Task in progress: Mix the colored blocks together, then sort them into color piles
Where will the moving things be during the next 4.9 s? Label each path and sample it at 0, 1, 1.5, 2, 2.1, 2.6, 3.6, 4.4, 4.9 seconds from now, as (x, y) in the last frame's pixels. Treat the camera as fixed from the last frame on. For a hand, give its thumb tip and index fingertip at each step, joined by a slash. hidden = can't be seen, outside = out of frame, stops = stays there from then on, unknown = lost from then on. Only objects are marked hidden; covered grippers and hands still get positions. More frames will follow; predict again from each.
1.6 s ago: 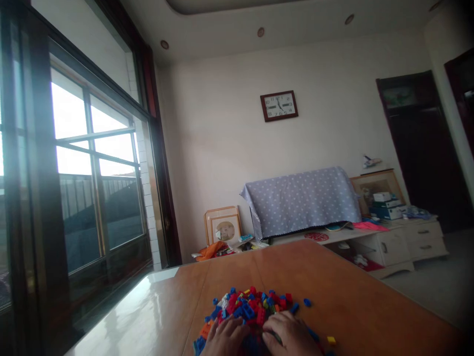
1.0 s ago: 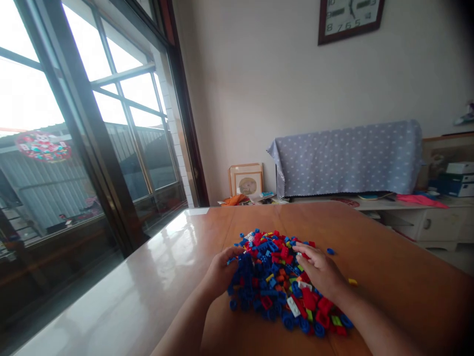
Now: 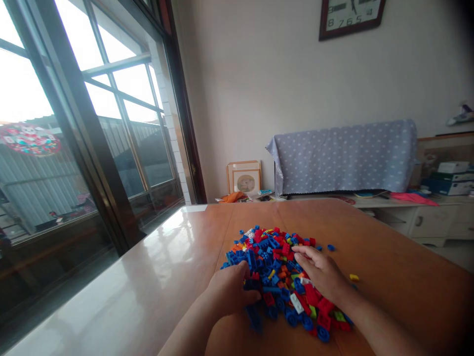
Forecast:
long blue block: (253, 316) (246, 315) (197, 253) (186, 253) stops
left hand: (255, 298)/(247, 283) (252, 327)/(246, 309) (202, 255)/(200, 254) (192, 254)/(194, 247) (205, 251)/(208, 243) (259, 279)/(258, 263) (190, 257)/(192, 249) (186, 253)/(182, 255) (196, 261)/(199, 248)

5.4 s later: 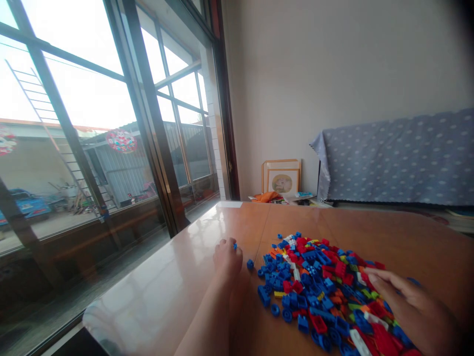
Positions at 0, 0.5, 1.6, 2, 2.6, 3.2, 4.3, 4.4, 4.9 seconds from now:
red block: hidden hidden hidden hidden hidden hidden (448, 269) (444, 266) (441, 278)
left hand: (238, 248)/(237, 244) (275, 277)/(274, 257) (303, 278)/(311, 277) (301, 268)/(309, 268) (309, 279)/(316, 275) (311, 282)/(318, 277) (306, 278)/(310, 274) (305, 277)/(309, 272) (301, 274)/(305, 270)
right hand: (374, 278)/(367, 278) (373, 277)/(368, 265) (364, 286)/(352, 274) (387, 276)/(374, 261) (346, 283)/(338, 266) (374, 275)/(358, 269) (440, 278)/(426, 259) (433, 275)/(419, 256) (447, 279)/(447, 291)

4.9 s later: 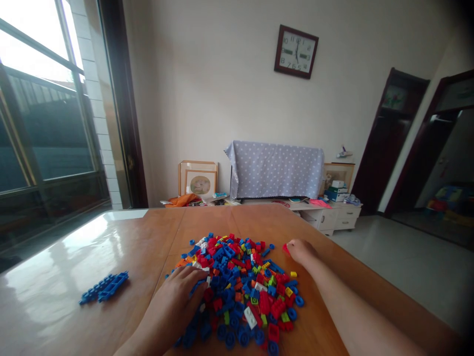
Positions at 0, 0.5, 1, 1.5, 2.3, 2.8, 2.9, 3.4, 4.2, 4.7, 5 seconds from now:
red block: (287, 248) (295, 259) stops
red block: hidden hidden hidden hidden hidden hidden hidden (278, 250) (304, 270) stops
right hand: (290, 244)/(290, 251) (254, 240)/(251, 243) (280, 240)/(274, 240) (254, 269)/(259, 257) (288, 254)/(288, 252) (260, 260)/(255, 243) (257, 265)/(250, 250) (279, 246)/(274, 245) (298, 261)/(306, 265) (296, 265)/(303, 268) (294, 262)/(301, 261)

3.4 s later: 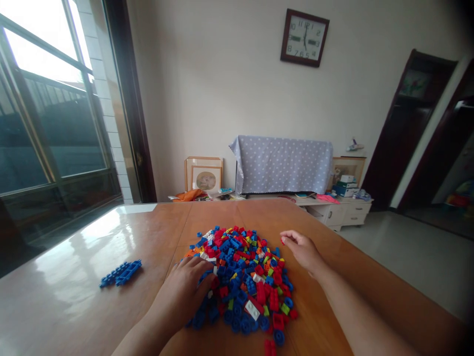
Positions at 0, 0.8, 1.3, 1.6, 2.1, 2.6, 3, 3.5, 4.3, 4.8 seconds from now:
red block: (283, 242) (309, 262) (307, 263) (306, 262) (306, 260) stops
left hand: (214, 275)/(217, 271) (214, 275)/(216, 271) (213, 276)/(216, 271) (214, 275)/(215, 271) (217, 275)/(219, 263) (225, 296)/(228, 274) (223, 256)/(224, 250) (241, 255)/(236, 245) (199, 262)/(201, 257) (204, 272)/(203, 262)
right hand: (284, 239)/(279, 238) (303, 254)/(311, 258) (301, 258)/(308, 261) (299, 255)/(306, 254) (288, 245)/(290, 246) (264, 274)/(262, 269) (266, 271)/(265, 267) (267, 270)/(267, 269) (266, 270)/(267, 272) (266, 272)/(265, 275)

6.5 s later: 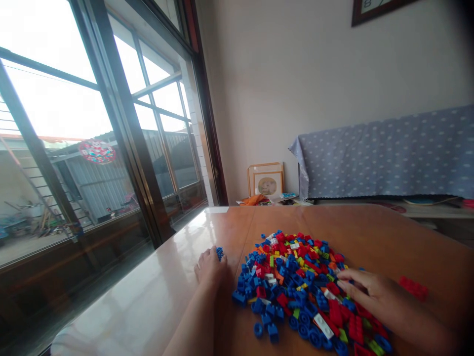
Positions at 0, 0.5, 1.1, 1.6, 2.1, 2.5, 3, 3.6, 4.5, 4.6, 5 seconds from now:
blue block: (220, 253) (222, 253) (226, 256) stops
left hand: (223, 255)/(216, 247) (225, 256)/(219, 253) (232, 254)/(224, 256) (241, 270)/(245, 267) (260, 260)/(261, 262) (284, 252)/(281, 252) (318, 249)/(317, 245) (262, 241)/(261, 241) unknown

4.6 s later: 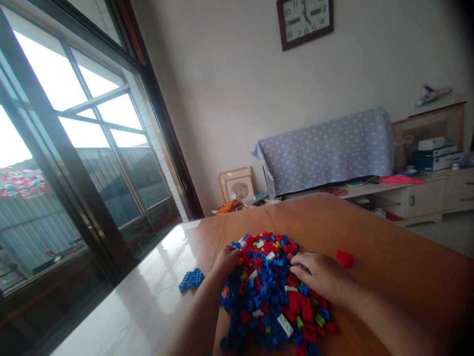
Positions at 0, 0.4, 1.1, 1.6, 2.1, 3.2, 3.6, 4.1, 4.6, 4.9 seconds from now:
left hand: (243, 249)/(239, 251) (259, 250)/(259, 254) (253, 268)/(255, 270) (225, 269)/(228, 267) (229, 295)/(234, 282) (208, 271)/(210, 268) (203, 271)/(207, 264) (208, 271)/(210, 264) (229, 283)/(229, 273) (228, 283)/(229, 271)

